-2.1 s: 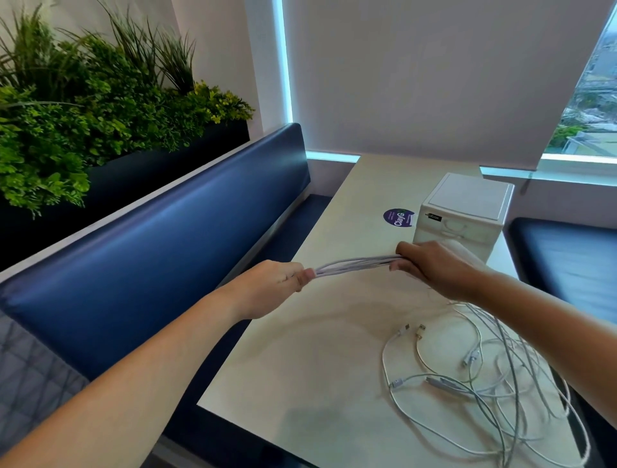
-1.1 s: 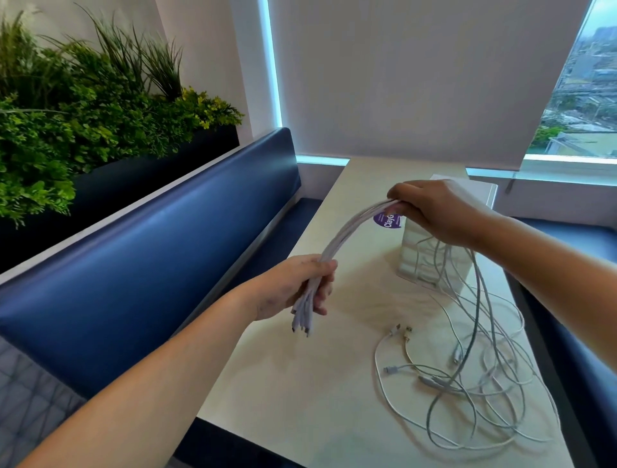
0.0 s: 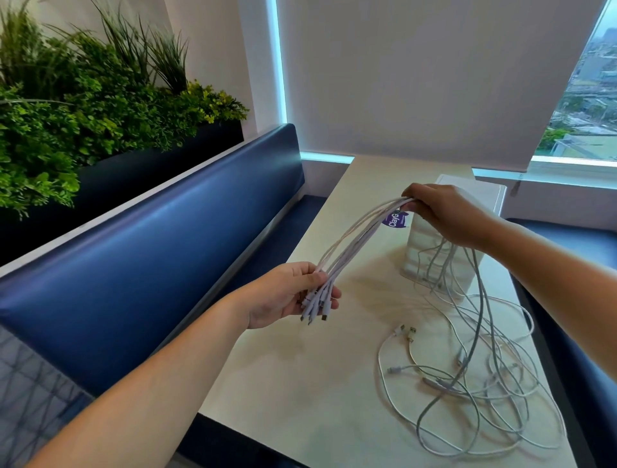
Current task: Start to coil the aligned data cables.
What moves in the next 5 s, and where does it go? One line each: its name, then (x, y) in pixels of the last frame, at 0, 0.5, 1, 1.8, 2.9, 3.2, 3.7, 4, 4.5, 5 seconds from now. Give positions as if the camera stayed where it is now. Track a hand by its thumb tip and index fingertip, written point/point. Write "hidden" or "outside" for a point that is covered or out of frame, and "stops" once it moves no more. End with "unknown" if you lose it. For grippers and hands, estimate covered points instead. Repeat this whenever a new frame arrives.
bundle of white data cables: (381, 213) (379, 211) (380, 214) (373, 214) (384, 217) (387, 207) (383, 230) (384, 227) (367, 222) (371, 245)
left hand: (327, 272)/(336, 281) (315, 251)/(333, 266) (322, 265)/(330, 272) (335, 281)/(338, 282) (335, 261)/(338, 294) (341, 248)/(348, 271) (343, 203)/(365, 225) (341, 213)/(358, 232) (338, 201)/(360, 219) (342, 182)/(368, 187)
right hand: (405, 203)/(403, 201) (406, 200)/(407, 201) (405, 200)/(406, 201) (392, 205)/(393, 205) (400, 212)/(413, 214) (402, 199)/(413, 203) (381, 259)/(384, 259) (363, 253)/(373, 214) (361, 236)/(361, 238) (367, 275)/(371, 288)

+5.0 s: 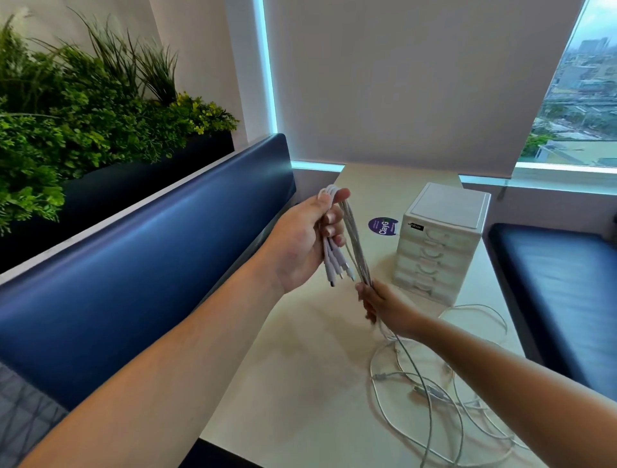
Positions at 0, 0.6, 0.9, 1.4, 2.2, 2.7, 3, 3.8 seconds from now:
bundle of white data cables: (359, 256) (330, 288) (330, 288) (322, 291) (340, 291) (345, 278) (346, 267) (359, 253)
left hand: (328, 195)/(353, 199) (352, 216)/(362, 218) (359, 216)/(370, 219) (343, 224)/(355, 230) (349, 261)/(346, 276) (326, 251)/(321, 268) (338, 255)/(337, 279) (321, 243)/(310, 265)
right hand: (357, 285)/(361, 298) (326, 298)/(327, 327) (320, 301)/(326, 320) (314, 303)/(330, 319) (352, 303)/(341, 287) (370, 283)/(378, 296) (359, 250)/(377, 268) (373, 279)/(385, 282)

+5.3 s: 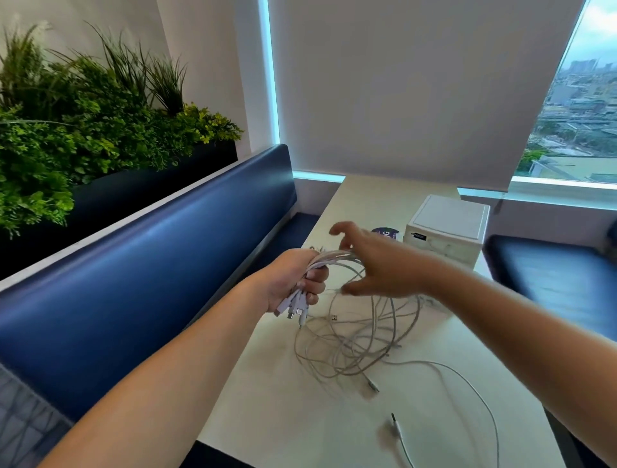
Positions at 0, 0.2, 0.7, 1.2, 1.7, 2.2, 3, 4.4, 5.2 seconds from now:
bundle of white data cables: (347, 259) (340, 265) (346, 273) (364, 256) (354, 288) (360, 312) (361, 274) (353, 258) (366, 259)
left hand: (321, 258)/(318, 273) (323, 264)/(327, 277) (350, 258)/(346, 286) (352, 244)/(350, 273) (337, 218)/(335, 252) (353, 241)/(345, 272) (345, 241)/(341, 252) (292, 223)/(314, 238) (302, 235)/(326, 259)
right hand: (340, 286)/(329, 232) (340, 269)/(338, 257) (349, 256)/(356, 271) (349, 277)/(345, 272) (354, 230)/(355, 255) (333, 251)/(355, 272) (350, 268)/(352, 271) (326, 280)/(339, 263) (342, 266)/(347, 258)

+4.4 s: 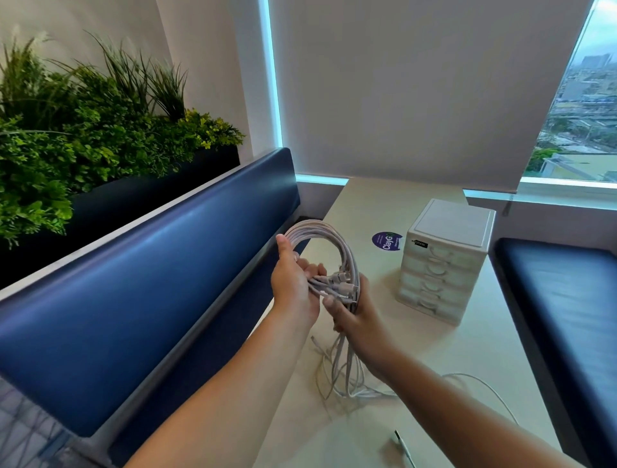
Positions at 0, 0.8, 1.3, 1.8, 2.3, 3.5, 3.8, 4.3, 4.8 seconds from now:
bundle of white data cables: (347, 270) (359, 272) (369, 266) (365, 279) (356, 298) (365, 275) (366, 281) (364, 289) (369, 293)
left hand: (284, 234)/(308, 248) (293, 247)/(319, 272) (330, 264)/(333, 277) (332, 272)/(326, 280) (337, 294)/(337, 293) (325, 259)/(326, 271) (330, 274)/(328, 276) (342, 280)/(347, 279) (336, 264)/(351, 266)
right hand: (316, 296)/(332, 276) (332, 282)/(341, 271) (349, 279)/(354, 282) (345, 293)/(354, 294) (348, 319)/(355, 309) (350, 279)/(351, 285) (355, 287)/(356, 292) (357, 301)/(355, 302) (370, 263)/(378, 282)

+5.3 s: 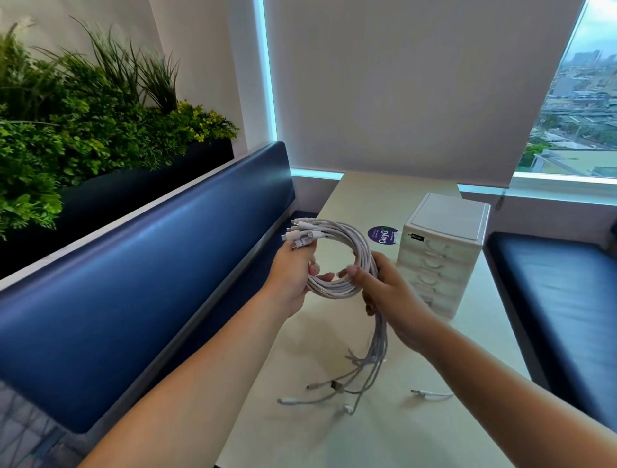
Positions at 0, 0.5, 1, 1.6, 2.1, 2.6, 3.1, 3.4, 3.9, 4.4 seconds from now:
bundle of white data cables: (366, 265) (372, 259) (366, 262) (388, 278) (392, 275) (382, 283) (376, 288) (386, 290) (421, 310) (420, 301)
left hand: (314, 239)/(321, 231) (326, 241)/(329, 236) (333, 245)/(333, 245) (288, 211)/(353, 286) (337, 248)/(359, 290) (353, 263)/(353, 304) (357, 262)/(359, 303) (368, 261)/(355, 294) (407, 269)/(383, 294) (407, 260)/(386, 285)
right hand: (344, 266)/(347, 261) (357, 262)/(358, 253) (350, 269)/(349, 259) (372, 287)/(368, 280) (374, 285)/(367, 276) (371, 294)/(359, 283) (373, 301)/(359, 290) (366, 302)/(360, 280) (407, 282)/(390, 271) (415, 285)/(398, 269)

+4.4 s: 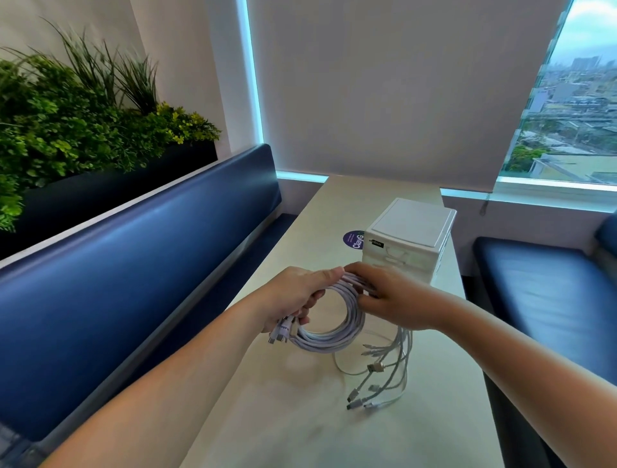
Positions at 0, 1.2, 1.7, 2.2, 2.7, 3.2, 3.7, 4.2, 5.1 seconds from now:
bundle of white data cables: (354, 311) (337, 291) (343, 284) (353, 272) (344, 277) (345, 300) (331, 287) (334, 286) (328, 303)
left hand: (342, 268)/(320, 294) (309, 242)/(295, 273) (293, 233)/(294, 268) (296, 242)/(307, 271) (323, 276)/(323, 276) (324, 263)/(320, 269) (310, 257)/(308, 268) (302, 249)/(310, 252) (304, 269)/(311, 274)
right hand: (351, 294)/(337, 277) (353, 278)/(354, 285) (349, 271)/(329, 283) (342, 274)/(341, 281) (336, 282)/(343, 287) (327, 283)/(331, 265) (355, 280)/(355, 285) (357, 302)/(350, 296) (337, 293)/(335, 291)

